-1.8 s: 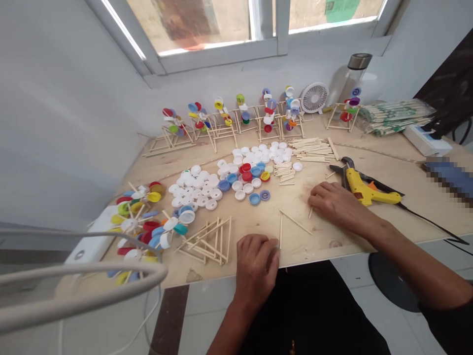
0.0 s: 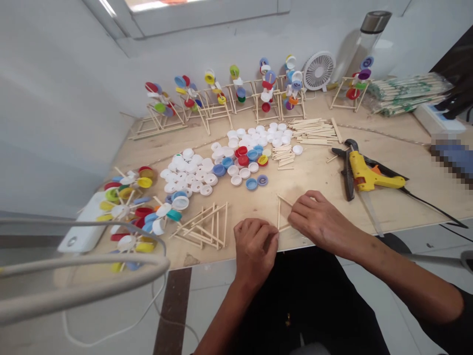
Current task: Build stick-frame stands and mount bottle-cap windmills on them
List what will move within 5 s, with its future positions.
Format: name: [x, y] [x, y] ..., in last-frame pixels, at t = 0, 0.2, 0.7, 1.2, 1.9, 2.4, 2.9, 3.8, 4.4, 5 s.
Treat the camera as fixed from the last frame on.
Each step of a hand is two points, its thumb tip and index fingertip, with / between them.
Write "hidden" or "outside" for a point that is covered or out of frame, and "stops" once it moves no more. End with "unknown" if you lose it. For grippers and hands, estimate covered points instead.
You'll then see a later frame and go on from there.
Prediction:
single wooden stick: [285, 228] [296, 223] [296, 224] [295, 224] [295, 222] [295, 222] [295, 223] [295, 224] [302, 219] [302, 218]
left hand: [274, 233]/[278, 237] [273, 232]/[278, 237] [273, 233]/[278, 238] [274, 233]/[278, 238] [273, 233]/[278, 238] [273, 234]/[278, 239] [274, 234]/[278, 239] [273, 234]/[278, 235] [294, 226]/[294, 231] [292, 225]/[292, 231]
right hand: [294, 219]/[298, 226] [315, 207]/[311, 211] [314, 219]/[308, 218] [313, 219]/[305, 217] [315, 213]/[310, 212] [316, 214]/[312, 212] stops

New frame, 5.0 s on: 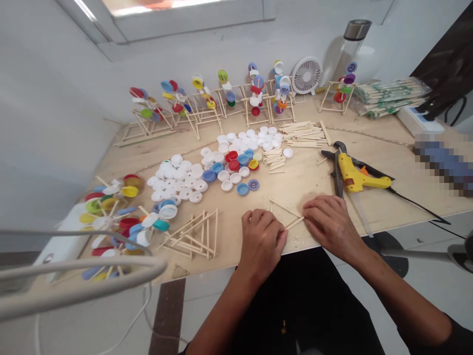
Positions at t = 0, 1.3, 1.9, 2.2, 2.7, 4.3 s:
yellow hot glue gun: [356, 177] [356, 177] [354, 177] [354, 177] [362, 214] hidden
left hand: [283, 229]/[283, 236] [279, 222]/[278, 230] stops
right hand: [308, 218]/[303, 219] [316, 218]/[310, 216] [362, 187]/[356, 172] [361, 185]/[354, 171] [352, 223]/[351, 220] unknown

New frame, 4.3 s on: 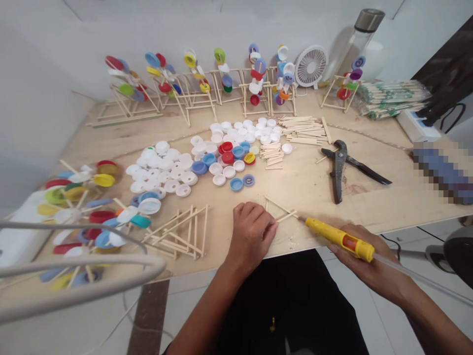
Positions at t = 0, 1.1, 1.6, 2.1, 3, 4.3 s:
yellow hot glue gun: hidden [366, 246] [348, 246] [396, 267] [314, 265] [301, 259]

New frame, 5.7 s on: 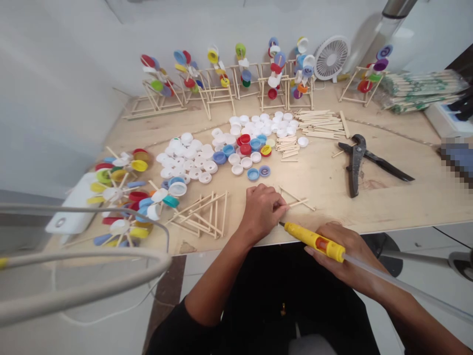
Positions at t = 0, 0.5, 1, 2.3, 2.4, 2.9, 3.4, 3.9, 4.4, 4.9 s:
yellow hot glue gun: [316, 242] [342, 242] [455, 219] [379, 172] stops
single wooden stick: [296, 203] [297, 203] [296, 203] [302, 213] [299, 216] [294, 217] [284, 218] stops
left hand: [286, 208]/[284, 213] [287, 208]/[284, 212] [285, 208]/[284, 213] [292, 216]/[290, 223] [293, 218]/[291, 225] [288, 218]/[287, 223] [267, 214]/[273, 213] [265, 215]/[274, 214] stops
right hand: [310, 248]/[324, 253] [326, 250]/[342, 254] [402, 212]/[410, 196] [339, 214]/[331, 209] [318, 221]/[311, 219] [304, 214]/[300, 220] [302, 218]/[301, 221] [300, 219]/[297, 222] stops

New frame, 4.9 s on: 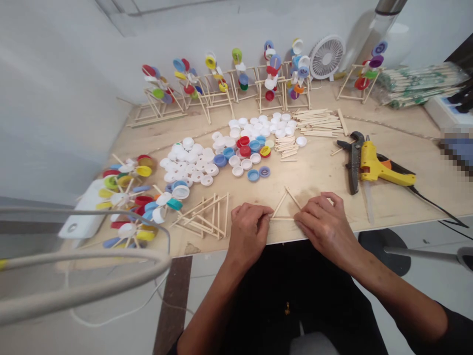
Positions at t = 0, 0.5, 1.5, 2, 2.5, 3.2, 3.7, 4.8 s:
single wooden stick: [282, 218] [281, 218] [291, 219] [299, 219] [298, 220] [292, 220] stops
left hand: [266, 216]/[273, 216] [265, 218]/[274, 218] [283, 219]/[287, 222] [283, 219]/[287, 223] [283, 219]/[287, 224] [271, 224]/[278, 217] [266, 226]/[274, 222] [271, 222]/[278, 225]
right hand: [302, 216]/[296, 223] [304, 216]/[297, 222] [302, 217]/[297, 220] [317, 223]/[312, 216] [317, 222]/[312, 218] [317, 223]/[312, 217] [318, 225]/[312, 220] [310, 215]/[308, 217]

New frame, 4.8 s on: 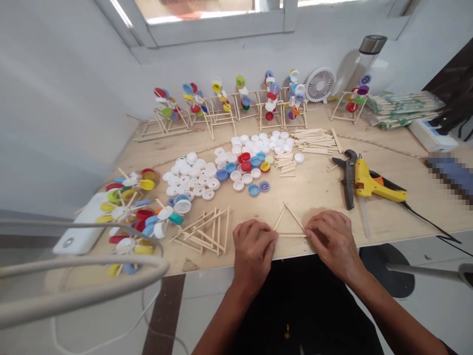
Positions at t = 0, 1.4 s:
left hand: [271, 237]/[278, 240] [287, 208]/[293, 209]
right hand: [309, 230]/[307, 231] [328, 227]/[323, 228]

